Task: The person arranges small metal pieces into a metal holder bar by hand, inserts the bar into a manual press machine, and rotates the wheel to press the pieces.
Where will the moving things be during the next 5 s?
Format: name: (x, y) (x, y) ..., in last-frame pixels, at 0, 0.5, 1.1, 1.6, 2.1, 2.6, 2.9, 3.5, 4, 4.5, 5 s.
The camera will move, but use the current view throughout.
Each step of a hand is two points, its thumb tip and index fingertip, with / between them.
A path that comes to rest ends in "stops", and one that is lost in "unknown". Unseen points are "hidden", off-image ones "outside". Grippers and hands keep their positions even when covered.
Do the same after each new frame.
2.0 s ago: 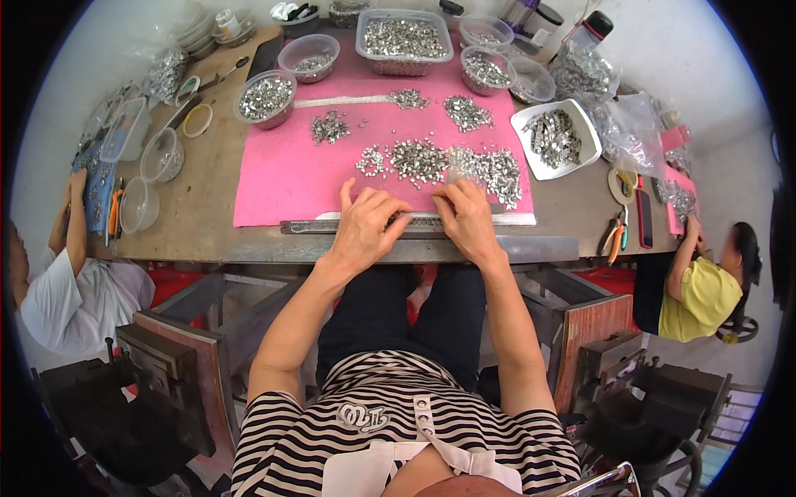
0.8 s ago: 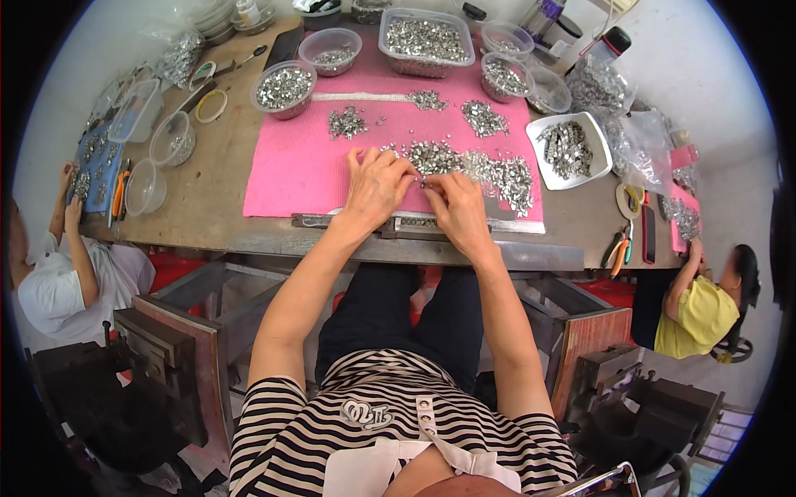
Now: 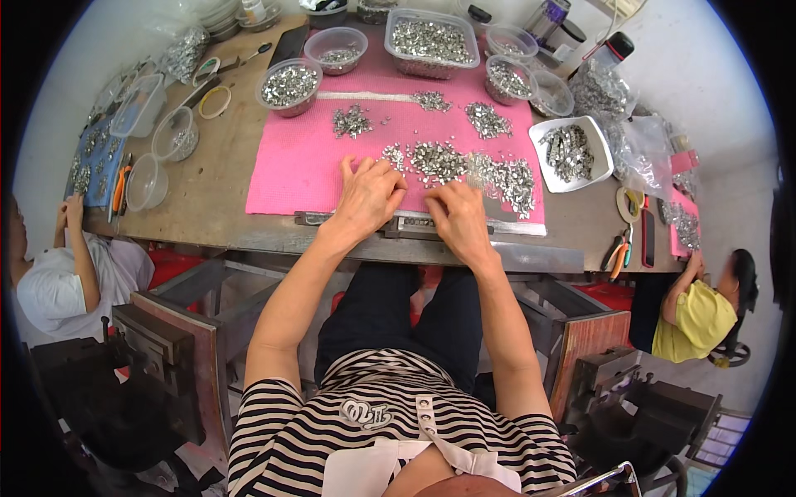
metal holder bar: (394, 224) (394, 224) (394, 224) (394, 224) (394, 224) (394, 224) (394, 224) (394, 225) (392, 225) (464, 236) (448, 242)
left hand: (400, 191)/(398, 187) (402, 222)/(400, 215) (399, 207)/(403, 203) (409, 225)/(408, 215) (411, 225)/(410, 216) (410, 225)/(410, 217) (409, 226)/(411, 218) (406, 221)/(407, 210) (329, 227)/(319, 207) (435, 249)/(443, 226) (426, 245)/(433, 230)
right hand: (427, 201)/(430, 198) (432, 187)/(439, 185) (419, 219)/(420, 215) (426, 223)/(428, 216) (431, 220)/(432, 214) (428, 221)/(432, 218) (430, 222)/(433, 217) (468, 221)/(470, 217) (447, 223)/(463, 211) (486, 224)/(492, 214) (469, 258)/(472, 251)

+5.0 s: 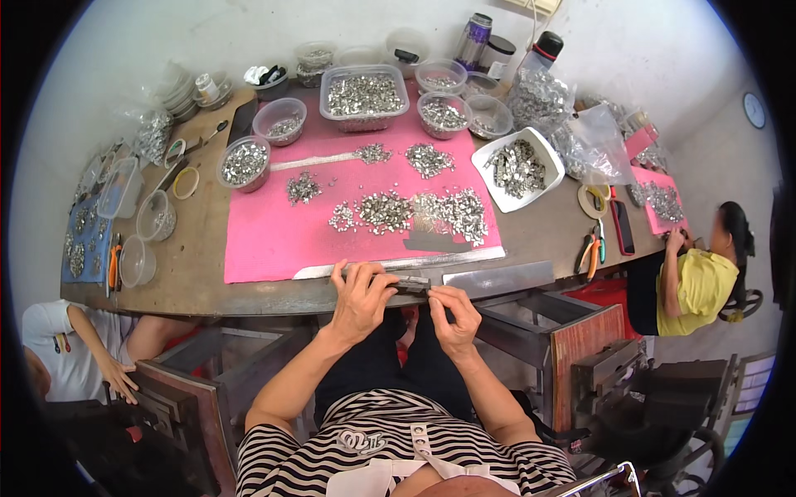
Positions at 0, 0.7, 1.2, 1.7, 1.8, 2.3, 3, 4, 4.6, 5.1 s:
metal holder bar: (400, 286) (384, 276) stops
left hand: (390, 290)/(393, 275) (375, 174)/(375, 171) (383, 162)/(380, 158) (379, 160)/(377, 156) (378, 170)/(377, 166) (383, 250)/(385, 248) (384, 243)/(383, 239) (395, 267)/(395, 264) (403, 277)/(403, 272) (393, 287)/(394, 254)
right hand: (433, 295)/(434, 288) (454, 167)/(457, 166) (452, 168)/(454, 169) (448, 178)/(452, 177) (441, 208)/(444, 207) (424, 256)/(425, 252) (421, 275)/(421, 268) (401, 184)/(405, 184) (411, 244)/(414, 241) (410, 275)/(413, 272)

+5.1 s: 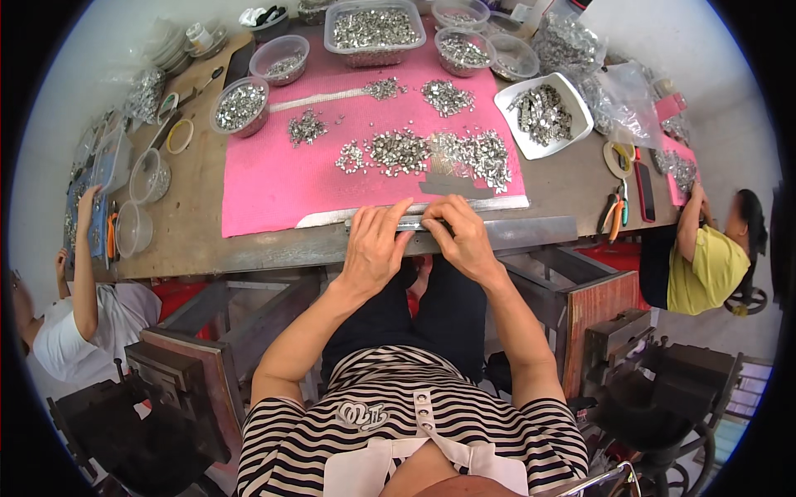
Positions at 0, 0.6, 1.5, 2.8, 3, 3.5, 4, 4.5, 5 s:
left hand: (407, 233)/(409, 197) (392, 185)/(395, 169) (395, 92)/(387, 89) (399, 196)/(403, 194) (404, 197)/(404, 194) (405, 197)/(405, 192) (407, 220)/(406, 215) (409, 231)/(407, 225) (433, 178)/(433, 171)
right hand: (427, 221)/(430, 217) (423, 234)/(422, 223) (430, 225)/(430, 218) (446, 178)/(450, 178) (442, 178)/(448, 178) (435, 220)/(438, 217) (433, 226)/(429, 220) (454, 205)/(453, 197) (461, 180)/(453, 171)

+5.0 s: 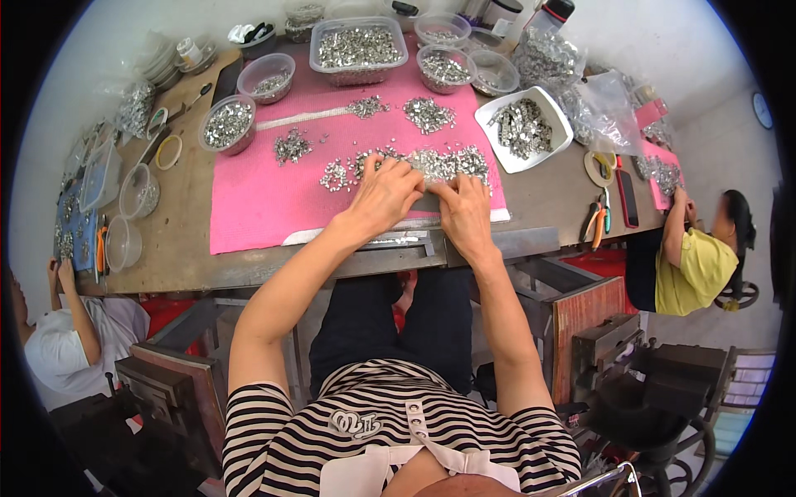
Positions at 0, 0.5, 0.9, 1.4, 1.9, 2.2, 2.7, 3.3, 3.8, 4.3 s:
left hand: (416, 195)/(416, 188) (423, 193)/(421, 186) (395, 196)/(398, 189) (382, 236)/(380, 232) (386, 234)/(385, 229) (388, 235)/(386, 230) (390, 235)/(388, 231) (392, 235)/(389, 232) (394, 234)/(390, 232) (399, 235)/(394, 234)
right hand: (443, 196)/(435, 187) (451, 206)/(446, 197) (433, 194)/(438, 189) (413, 236)/(416, 232) (412, 237)/(415, 233) (411, 238)/(414, 234) (413, 243)/(412, 236) (411, 246)/(412, 238) (411, 239)/(411, 231) (427, 227)/(426, 222)

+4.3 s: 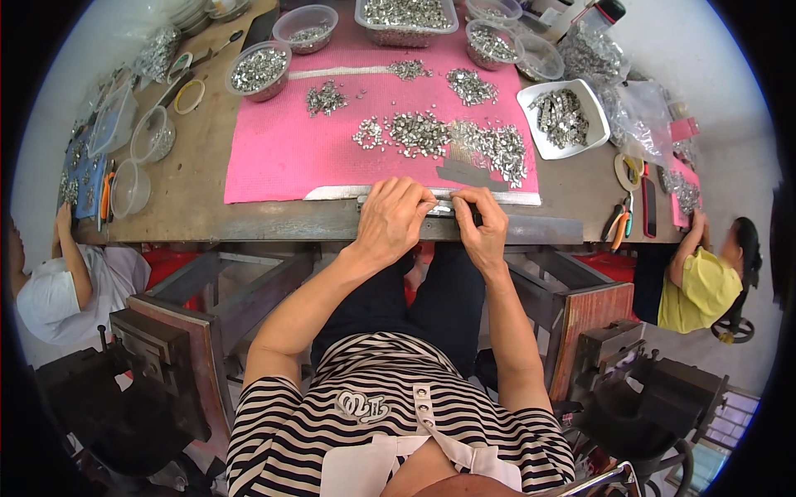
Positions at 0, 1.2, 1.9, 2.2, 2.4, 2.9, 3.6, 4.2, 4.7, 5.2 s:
metal holder bar: (415, 206) (397, 206) stops
left hand: (428, 204)/(424, 202) (334, 102)/(332, 95) (377, 162)/(383, 152) (362, 166)/(370, 158) (358, 174)/(363, 167) (355, 177)/(351, 173) (374, 201)/(374, 196) (383, 207)/(381, 201) (382, 163)/(381, 153) (369, 156)/(365, 151)
right hand: (457, 199)/(457, 194) (369, 101)/(372, 97) (411, 176)/(412, 169) (411, 179)/(413, 173) (413, 180)/(415, 174) (401, 204)/(402, 198) (397, 205)/(399, 197) (404, 174)/(409, 173) (396, 174)/(402, 170) (402, 183)/(406, 178)

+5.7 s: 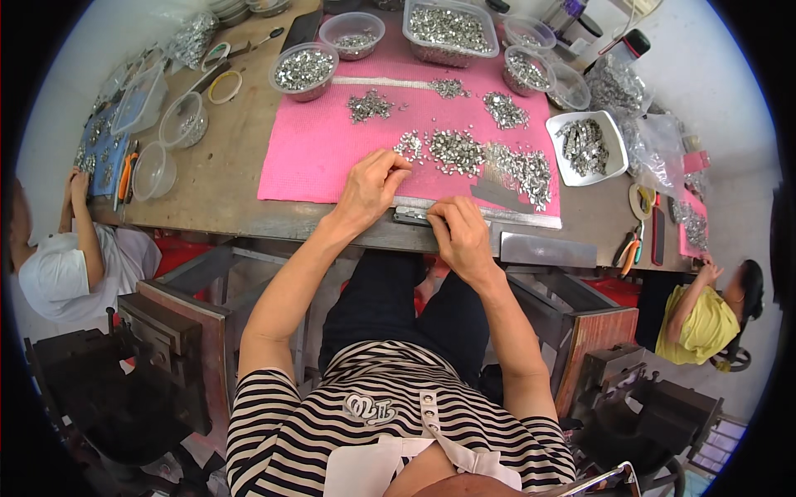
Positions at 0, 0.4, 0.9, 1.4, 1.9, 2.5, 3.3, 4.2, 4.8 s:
left hand: (404, 173)/(403, 165) (403, 177)/(407, 168) (406, 177)/(408, 170) (423, 185)/(424, 168) (396, 175)/(400, 159) (388, 185)/(392, 178) (382, 182)/(381, 178) (428, 218)/(428, 213) (427, 226)/(428, 216)
right hand: (432, 217)/(434, 212) (433, 219)/(436, 214) (435, 221)/(435, 215) (438, 188)/(441, 179) (454, 185)/(456, 181) (447, 220)/(447, 215) (406, 181)/(407, 174) (445, 191)/(447, 188) (450, 217)/(453, 215)

